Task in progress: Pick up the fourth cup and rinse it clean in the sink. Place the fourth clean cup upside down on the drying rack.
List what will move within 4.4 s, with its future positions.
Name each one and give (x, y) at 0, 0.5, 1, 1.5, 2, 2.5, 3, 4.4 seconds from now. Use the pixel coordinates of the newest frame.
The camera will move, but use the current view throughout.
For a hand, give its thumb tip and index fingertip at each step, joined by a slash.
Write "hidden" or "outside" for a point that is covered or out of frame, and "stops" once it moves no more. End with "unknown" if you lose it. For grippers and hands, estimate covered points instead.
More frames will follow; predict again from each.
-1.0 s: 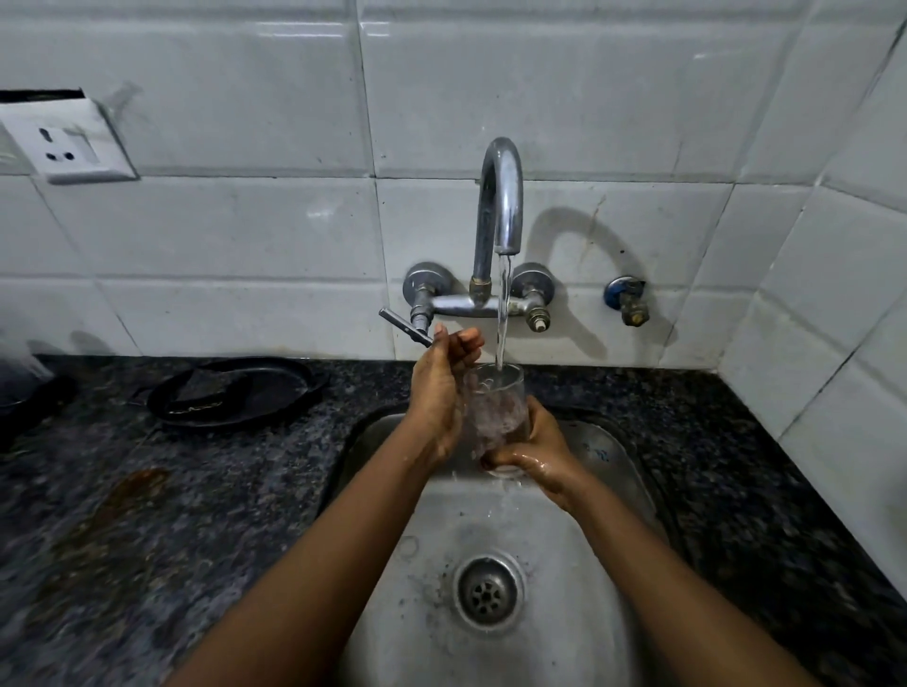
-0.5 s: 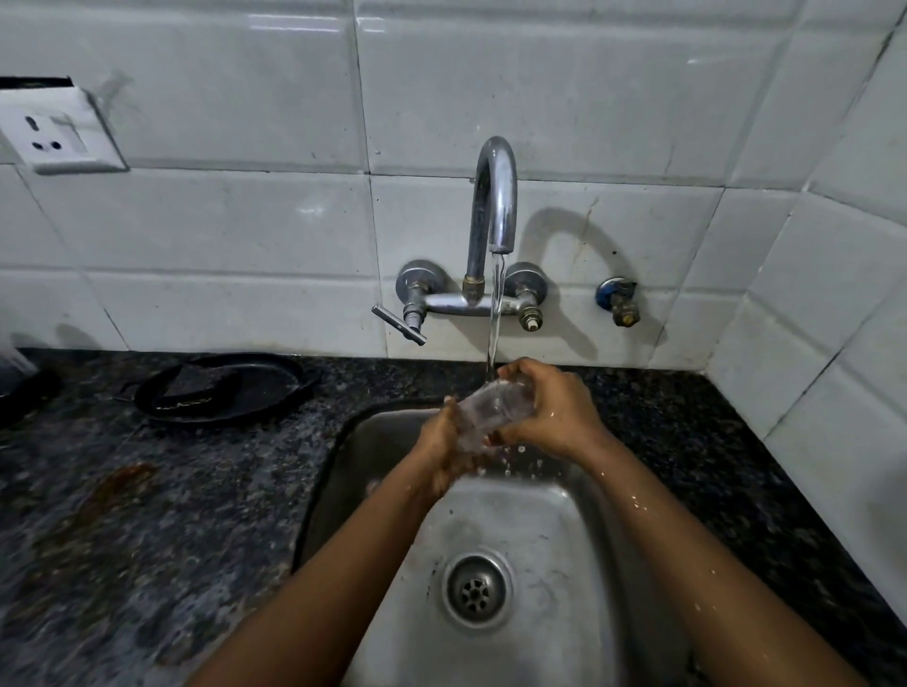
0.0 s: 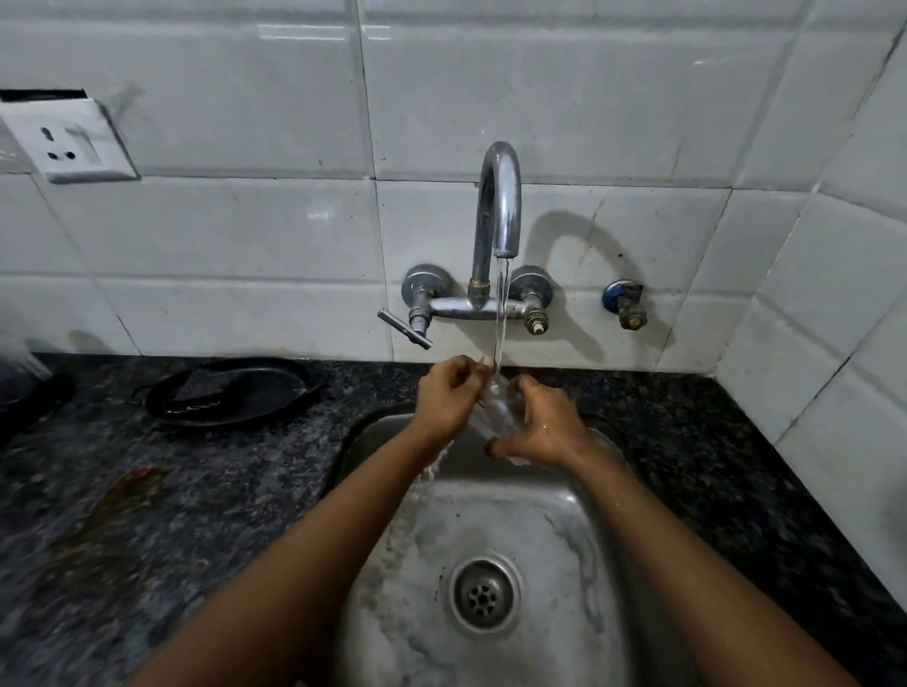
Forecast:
clear drinking glass: (502, 408) (503, 393) (500, 407) (501, 417) (501, 420) (502, 421) (474, 410) (13, 411)
chrome tap lever handle: (405, 329) (405, 329) (405, 329) (405, 329) (405, 329) (405, 329) (401, 326) (292, 350)
left hand: (491, 364)/(492, 384) (506, 412)/(530, 398) (500, 342)/(498, 373) (507, 353)/(506, 384) (517, 353)/(506, 384) (461, 330)/(482, 370) (423, 322)/(404, 334) outside
right hand: (485, 452)/(503, 397) (493, 429)/(508, 360) (487, 446)/(521, 381) (495, 458)/(527, 402) (482, 466)/(510, 417) (489, 458)/(495, 417) (483, 453)/(481, 387) (37, 446)/(21, 362)

